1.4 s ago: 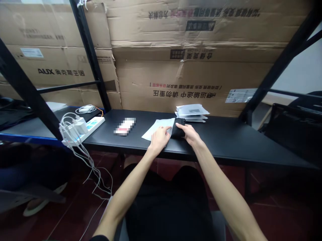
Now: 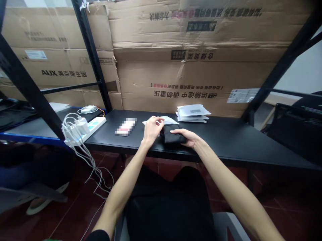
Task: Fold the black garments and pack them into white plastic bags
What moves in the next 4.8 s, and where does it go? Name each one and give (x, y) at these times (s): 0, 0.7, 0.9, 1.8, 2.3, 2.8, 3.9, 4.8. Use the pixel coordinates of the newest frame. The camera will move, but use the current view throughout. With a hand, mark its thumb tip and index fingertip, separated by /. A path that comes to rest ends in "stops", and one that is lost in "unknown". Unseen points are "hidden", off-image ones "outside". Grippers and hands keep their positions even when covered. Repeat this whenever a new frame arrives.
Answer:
white plastic bag: (163, 121) (165, 123) (169, 125) (172, 128) (171, 126) (171, 129) (169, 130) (168, 129)
left hand: (162, 123)/(165, 121) (165, 129)/(169, 126) (166, 130)/(170, 127) (169, 130)/(174, 128) (171, 132)/(177, 128) (168, 139)/(171, 128) (156, 135)/(157, 135) (156, 135)/(157, 137)

